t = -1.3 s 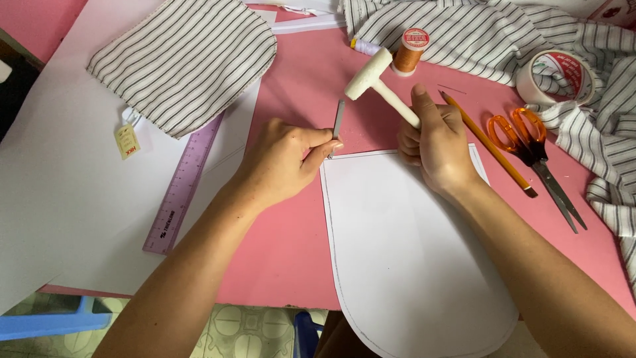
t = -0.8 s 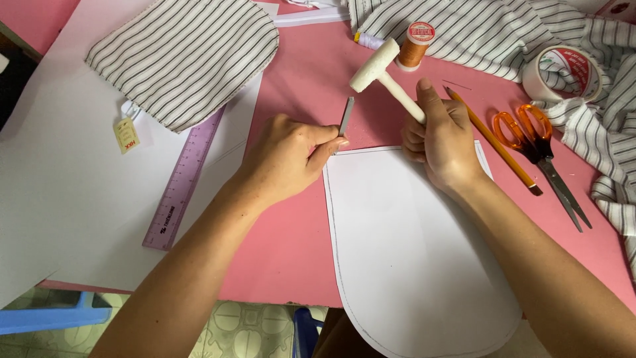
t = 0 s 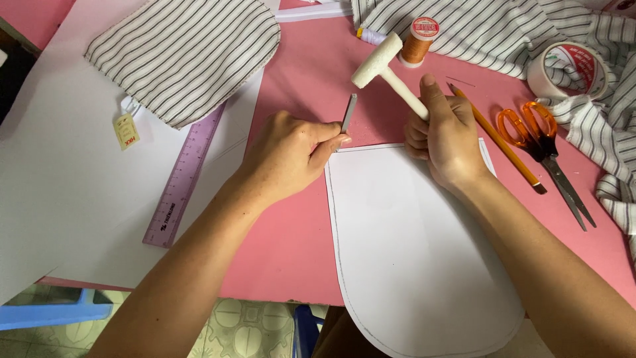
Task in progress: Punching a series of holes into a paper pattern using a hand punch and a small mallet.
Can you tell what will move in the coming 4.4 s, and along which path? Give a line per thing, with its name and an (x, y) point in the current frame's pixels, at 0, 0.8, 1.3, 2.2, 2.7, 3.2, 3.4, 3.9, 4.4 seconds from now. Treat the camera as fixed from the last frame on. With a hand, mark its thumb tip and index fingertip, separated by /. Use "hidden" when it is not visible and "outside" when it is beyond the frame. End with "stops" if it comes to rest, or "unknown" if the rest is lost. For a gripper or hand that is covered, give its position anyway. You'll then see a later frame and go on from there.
small white mallet: (391, 78) (444, 49) (379, 82) (379, 82) (394, 72) (366, 110) (365, 100) (388, 75) (387, 75)
metal hand punch: (347, 118) (346, 121) (324, 105) (344, 119) (343, 122) (335, 133) (319, 106) (334, 116) (337, 119)
left hand: (340, 136)/(338, 147) (347, 139)/(319, 158) (332, 125)/(339, 133) (333, 136)/(333, 149) (341, 140)/(315, 158) (331, 141)/(332, 151) (324, 128)/(333, 130) (327, 135)/(325, 150) (329, 137)/(323, 153)
right hand: (425, 70)/(433, 130) (497, 30)/(506, 96) (416, 76)/(428, 135) (414, 77)/(426, 135) (444, 57)/(462, 108) (429, 79)/(434, 140) (404, 86)/(419, 145) (419, 75)/(429, 136) (420, 74)/(428, 136)

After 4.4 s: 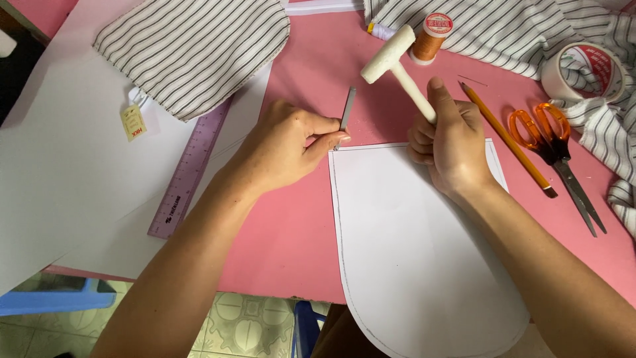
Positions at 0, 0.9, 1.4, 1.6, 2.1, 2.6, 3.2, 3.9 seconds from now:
small white mallet: (399, 72) (394, 74) (473, 36) (429, 64) (391, 83) (385, 87) (384, 86) (472, 26)
metal hand punch: (346, 115) (345, 119) (342, 123) (340, 122) (327, 102) (334, 112) (338, 113) (344, 119)
left hand: (337, 134)/(331, 150) (334, 139)/(345, 135) (340, 139)/(304, 158) (340, 139)/(299, 157) (333, 124)/(342, 132) (331, 132)/(344, 134) (331, 133)/(331, 148) (341, 137)/(307, 158)
right hand: (433, 72)/(440, 135) (429, 73)/(436, 135) (499, 41)/(501, 110) (481, 51)/(482, 114) (430, 74)/(441, 136) (424, 76)/(435, 137) (423, 75)/(432, 139) (485, 47)/(477, 115)

